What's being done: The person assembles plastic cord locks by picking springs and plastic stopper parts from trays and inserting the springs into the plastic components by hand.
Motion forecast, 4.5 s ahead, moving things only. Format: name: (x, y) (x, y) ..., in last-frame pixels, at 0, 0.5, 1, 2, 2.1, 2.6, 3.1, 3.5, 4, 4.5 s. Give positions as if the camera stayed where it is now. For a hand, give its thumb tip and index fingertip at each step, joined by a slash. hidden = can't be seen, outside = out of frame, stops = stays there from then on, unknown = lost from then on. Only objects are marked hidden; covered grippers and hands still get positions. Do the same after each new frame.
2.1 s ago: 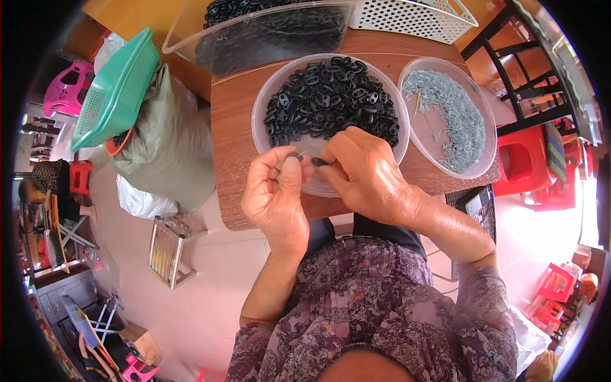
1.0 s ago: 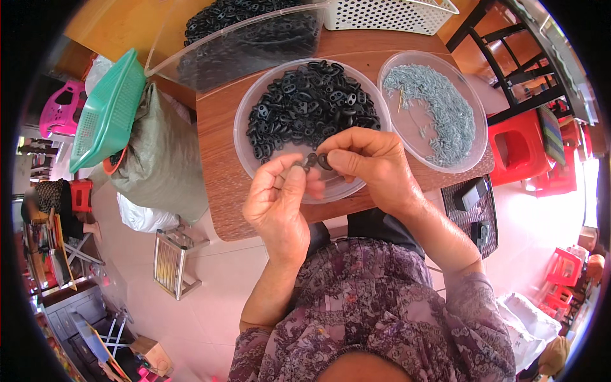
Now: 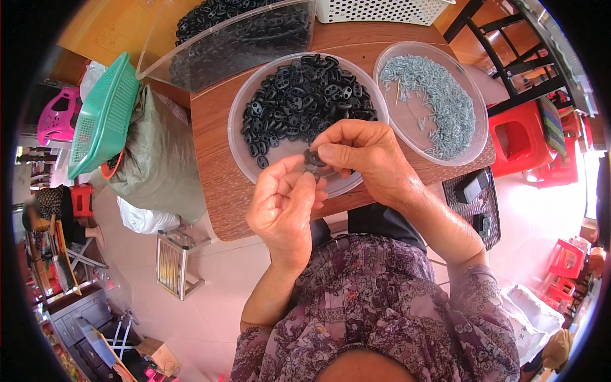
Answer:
black oval cord lock housing: (316, 158) (311, 164) (310, 163) (311, 169) (311, 169) (308, 175) (306, 179) (305, 180) (305, 179) (325, 174)
small black cord lock plunger: (312, 172) (311, 173) (310, 171) (310, 177) (310, 178) (307, 183) (305, 186) (304, 188) (304, 184) hidden
left hand: (309, 173)/(298, 158) (308, 175)/(298, 157) (306, 171)/(299, 151) (303, 180)/(296, 152) (305, 181)/(297, 154) (301, 188)/(293, 163) (299, 190)/(290, 164) (296, 193)/(288, 169) (296, 188)/(288, 166) (320, 182)/(316, 159)
right hand: (324, 150)/(318, 148) (318, 160)/(310, 159) (321, 159)/(315, 157) (324, 181)/(322, 158) (322, 182)/(322, 159) (319, 185)/(318, 164) (314, 189)/(315, 166) (314, 191)/(314, 167) (313, 187)/(314, 168) (332, 179)/(329, 165)

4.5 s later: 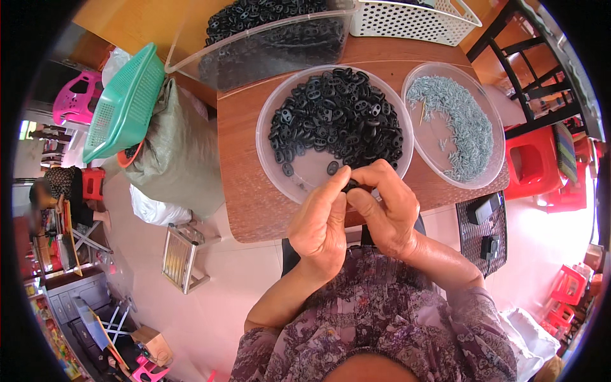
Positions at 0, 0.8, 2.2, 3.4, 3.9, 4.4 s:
tiny silver metal spring: hidden hidden hidden (411, 141) (393, 155) (398, 161)
left hand: (346, 193)/(343, 170) (323, 164)/(338, 140) (307, 172)/(312, 155) (329, 171)/(331, 161) (319, 160)/(321, 155) (336, 161)/(341, 156)
right hand: (356, 191)/(354, 177) outside (407, 10)/(411, 6) (419, 150)/(416, 140) (402, 161)/(400, 151) (406, 167)/(405, 157)

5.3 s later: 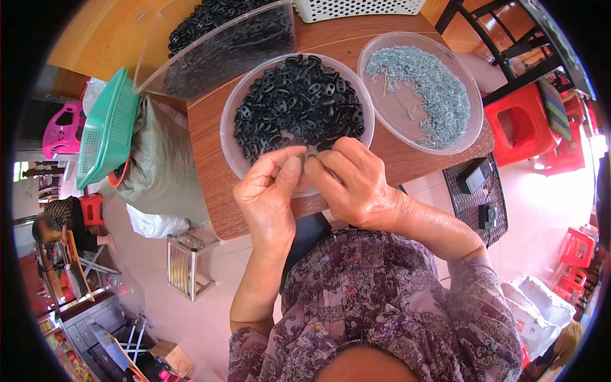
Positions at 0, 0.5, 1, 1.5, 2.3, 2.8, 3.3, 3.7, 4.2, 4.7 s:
small black cord lock plunger: (303, 158) (302, 165) (301, 163) (305, 162) (292, 148) (290, 150) (291, 155) (291, 157) (292, 160) (283, 158)
tiny silver metal spring: hidden hidden hidden hidden hidden (296, 152) (298, 152) (297, 153) (296, 154) (278, 155)
left hand: (300, 158)/(301, 150) (305, 166)/(300, 155) (299, 160)/(297, 155) (302, 160)/(303, 156) (290, 148)/(292, 146) (287, 152)/(287, 149) (287, 156)/(286, 152) (288, 159)/(289, 154) (291, 164)/(290, 155) (282, 159)/(283, 151)
right hand: (328, 185)/(314, 165) (332, 183)/(321, 162) (426, 112)/(419, 105) (416, 116)/(416, 110) (311, 168)/(317, 159) (315, 175)/(310, 162) (308, 152)/(307, 152) unknown

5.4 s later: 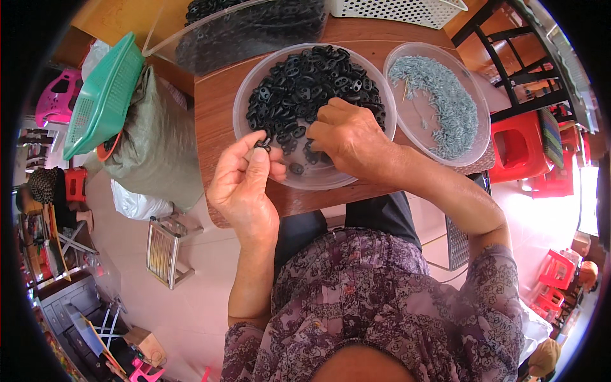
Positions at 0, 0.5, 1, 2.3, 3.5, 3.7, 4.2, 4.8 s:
small black cord lock plunger: (262, 146) (260, 146) (267, 142) (299, 157) stops
black oval cord lock housing: hidden hidden (297, 146) (309, 141) (304, 145) stops
left hand: (261, 147)/(258, 133) (259, 147)/(258, 133) (268, 144)/(263, 131) (296, 160)/(295, 145) (299, 161)/(289, 142) (298, 157)/(288, 142) (299, 156)/(291, 139) (302, 155)/(292, 135)
right hand: (326, 146)/(326, 142) (290, 171)/(291, 163) (307, 150)/(301, 140) (319, 138)/(309, 131) (315, 143)/(307, 136) (316, 143)/(308, 141) (315, 147)/(308, 145) (315, 150)/(306, 143)

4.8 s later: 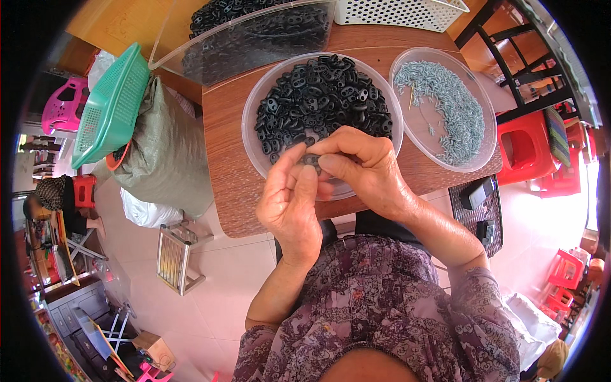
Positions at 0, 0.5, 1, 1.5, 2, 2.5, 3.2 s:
small black cord lock plunger: (310, 166) (311, 168) (312, 173) (315, 174) (313, 181) (313, 190) hidden
black oval cord lock housing: (311, 159) (312, 161) (313, 166) (317, 166) (314, 174) (315, 183) (320, 193)
left hand: (311, 167)/(301, 147) (308, 171)/(304, 150) (302, 173)/(298, 150) (311, 175)/(302, 152) (306, 186)/(298, 161) (309, 198)/(295, 167) (313, 202)/(305, 184)
right hand: (324, 161)/(315, 155) (327, 165)/(323, 156) (327, 181)/(323, 158) (329, 178)/(328, 155) (323, 185)/(321, 163) (319, 193)/(323, 166) (324, 202)/(329, 178)

